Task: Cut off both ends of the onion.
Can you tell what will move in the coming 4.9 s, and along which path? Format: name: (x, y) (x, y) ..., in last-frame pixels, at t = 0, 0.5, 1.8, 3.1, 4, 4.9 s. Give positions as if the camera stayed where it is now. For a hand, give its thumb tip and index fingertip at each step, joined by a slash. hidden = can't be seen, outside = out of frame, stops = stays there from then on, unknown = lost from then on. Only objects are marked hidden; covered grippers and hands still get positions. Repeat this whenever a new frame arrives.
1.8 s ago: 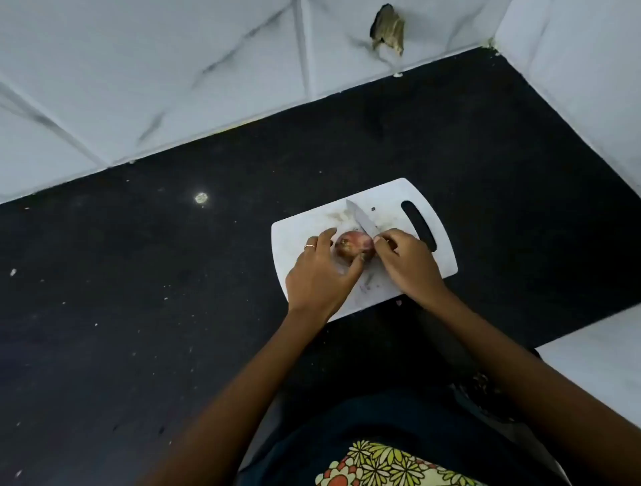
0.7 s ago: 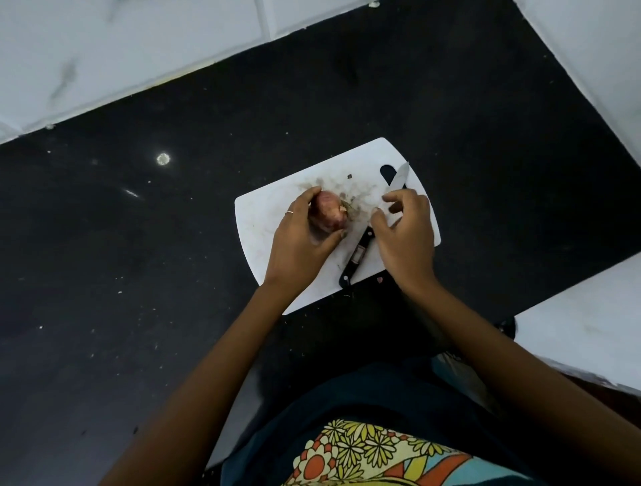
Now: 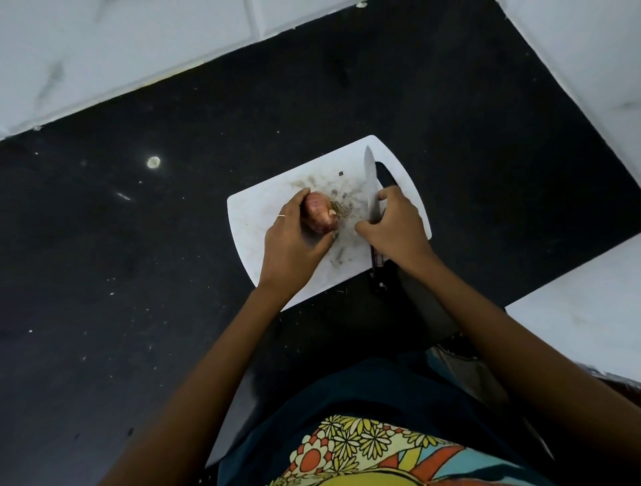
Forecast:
red onion: (319, 213) (322, 215) (364, 211) (373, 202) stops
black-handled knife: (375, 219) (375, 207) (394, 219) (407, 212) (406, 211) (398, 203)
left hand: (338, 231)/(308, 189) (335, 230)/(306, 189) (380, 225)/(344, 178) (393, 216)/(364, 176) (390, 218)/(366, 177) (390, 210)/(365, 174)
right hand: (357, 221)/(375, 199) (375, 209)/(375, 220) (394, 222)/(398, 235) (403, 210)/(409, 220) (408, 223)/(404, 221) (398, 214)/(396, 212)

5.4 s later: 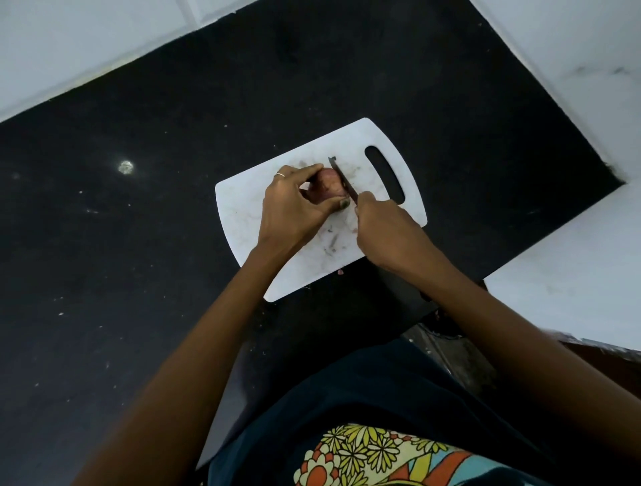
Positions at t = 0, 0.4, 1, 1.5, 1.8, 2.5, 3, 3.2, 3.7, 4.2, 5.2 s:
red onion: (327, 187) (326, 187) (327, 185) (317, 194) (314, 193) (312, 197) (318, 197) (321, 193) (316, 193) (315, 192) (318, 187)
black-handled knife: (358, 200) (357, 200) (360, 222) (386, 192) (366, 185) (387, 172) (394, 179) (356, 187) (358, 192) (346, 196) (348, 192)
onion root end: hidden hidden (350, 189) (350, 189) (342, 184) (358, 172) (364, 186) stops
left hand: (347, 201)/(320, 163) (346, 201)/(323, 164) (344, 198)/(322, 161) (329, 211)/(307, 171) (324, 214)/(301, 171) (329, 209)/(300, 171) (336, 213)/(308, 175) (345, 205)/(312, 170) (329, 208)/(300, 165) (327, 210)/(300, 172) (327, 203)/(305, 170)
right hand: (367, 215)/(361, 216) (365, 217)/(359, 210) (367, 235)/(363, 225) (371, 192)/(380, 198) (336, 190)/(356, 181) (363, 179)/(374, 183) (363, 180)/(374, 180) (338, 177)/(331, 191) (326, 198)/(330, 187) (345, 197)/(344, 205) (349, 207)/(346, 200)

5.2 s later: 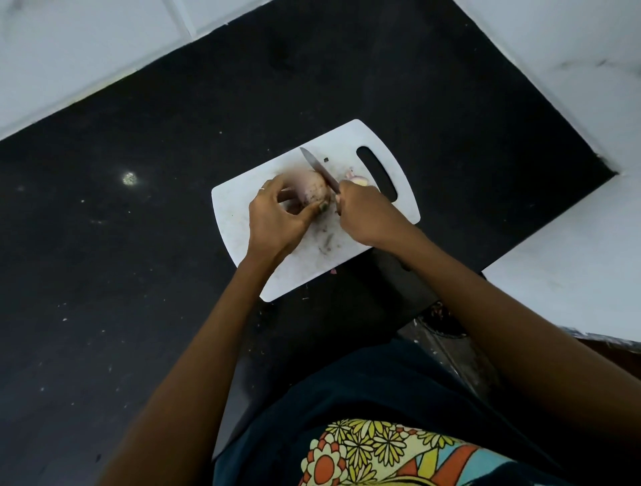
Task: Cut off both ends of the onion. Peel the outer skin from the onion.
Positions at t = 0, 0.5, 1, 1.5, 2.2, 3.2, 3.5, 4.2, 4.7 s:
red onion: (311, 188) (314, 188) (315, 192) (299, 204) (290, 212) (289, 212) (289, 213) (255, 199) (278, 214)
black-handled knife: (340, 191) (341, 197) (345, 212) (356, 224) (351, 216) (336, 171) (351, 165) (265, 230) (265, 250)
left hand: (320, 203)/(298, 172) (326, 205)/(303, 171) (329, 208)/(304, 170) (312, 221)/(285, 189) (307, 230)/(274, 192) (313, 221)/(280, 193) (314, 228)/(278, 193) (284, 206)/(243, 180) (305, 223)/(263, 196)
right hand: (342, 206)/(339, 199) (340, 200)/(338, 191) (344, 215)/(340, 186) (351, 224)/(349, 204) (341, 202)/(343, 198) (336, 175)/(337, 168) (345, 158)/(353, 146) (287, 213)/(292, 206) (346, 198)/(341, 174)

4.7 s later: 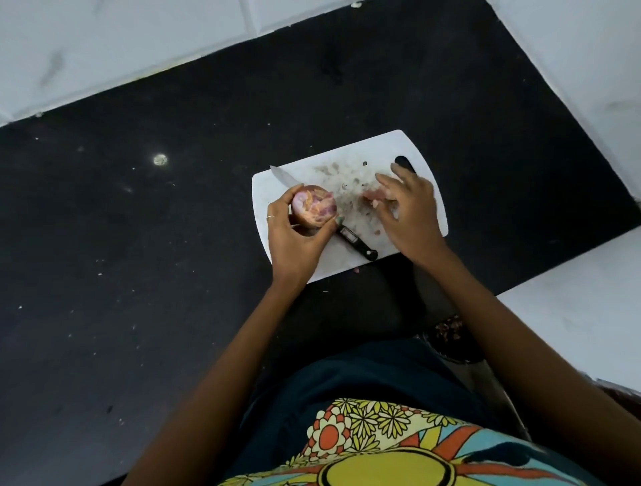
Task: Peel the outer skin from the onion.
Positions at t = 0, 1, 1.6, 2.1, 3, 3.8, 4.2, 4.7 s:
red onion: (314, 206) (320, 205) (319, 198) (330, 213) (338, 216) (329, 214) (331, 214) (327, 209)
white cutting board: (350, 207) (350, 207) (328, 173) (325, 178) stops
left hand: (338, 218)/(302, 188) (343, 218)/(308, 188) (345, 211)/(308, 179) (354, 232)/(323, 190) (344, 229)/(335, 205) (336, 217)/(334, 199) (336, 216)/(334, 200) (321, 209)/(326, 200)
right hand: (379, 201)/(378, 179) (372, 264)/(375, 259) (350, 236)/(349, 228) (377, 228)/(370, 225) (378, 210)/(373, 210) (347, 220)/(350, 205) (353, 220)/(353, 206) (378, 216)/(365, 210)

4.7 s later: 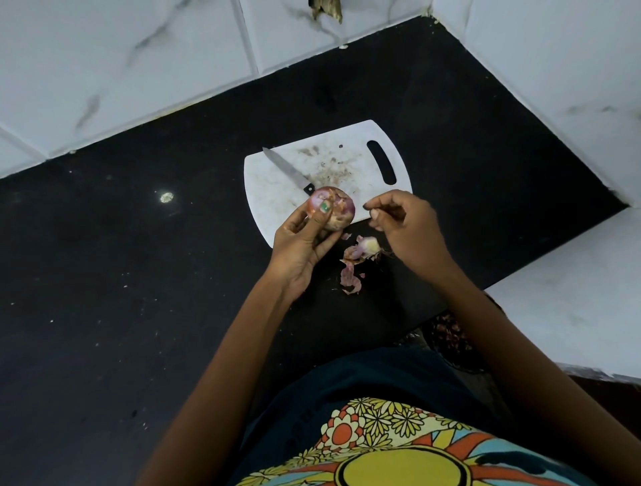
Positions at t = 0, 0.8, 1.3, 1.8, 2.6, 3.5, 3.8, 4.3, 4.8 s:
red onion: (332, 208) (332, 212) (334, 215) (333, 224) (337, 231) (328, 224) stops
left hand: (327, 208)/(330, 201) (326, 213)/(327, 204) (331, 217)/(329, 201) (332, 224)/(334, 203) (332, 230)/(339, 213) (329, 225)/(331, 207) (331, 225)/(333, 210) (324, 220)/(334, 213) (326, 224)/(339, 220)
right hand: (377, 211)/(365, 206) (372, 215)/(364, 210) (349, 203)/(348, 194) (351, 215)/(348, 201) (359, 221)/(353, 214) (344, 218)/(346, 217) (359, 210)/(357, 209) (351, 212)/(347, 204) (353, 220)/(347, 207)

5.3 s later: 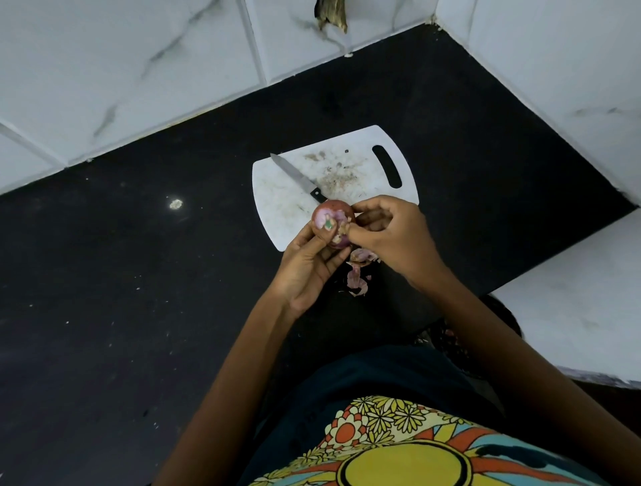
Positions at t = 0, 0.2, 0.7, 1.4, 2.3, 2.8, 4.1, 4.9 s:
red onion: (334, 222) (332, 223) (330, 222) (328, 226) (335, 231) (332, 231) (325, 226) (318, 233)
left hand: (336, 226)/(344, 217) (335, 228)/(342, 216) (331, 223)/(338, 214) (319, 219)/(338, 221) (330, 225)/(340, 222) (323, 223)/(340, 224) (313, 215)/(337, 217) (306, 222)/(338, 223)
right hand: (343, 227)/(350, 208) (339, 229)/(346, 212) (352, 215)/(356, 220) (360, 228)/(363, 230) (351, 230)/(354, 218) (359, 229)/(358, 223) (355, 229)/(357, 229) (358, 227)/(356, 234)

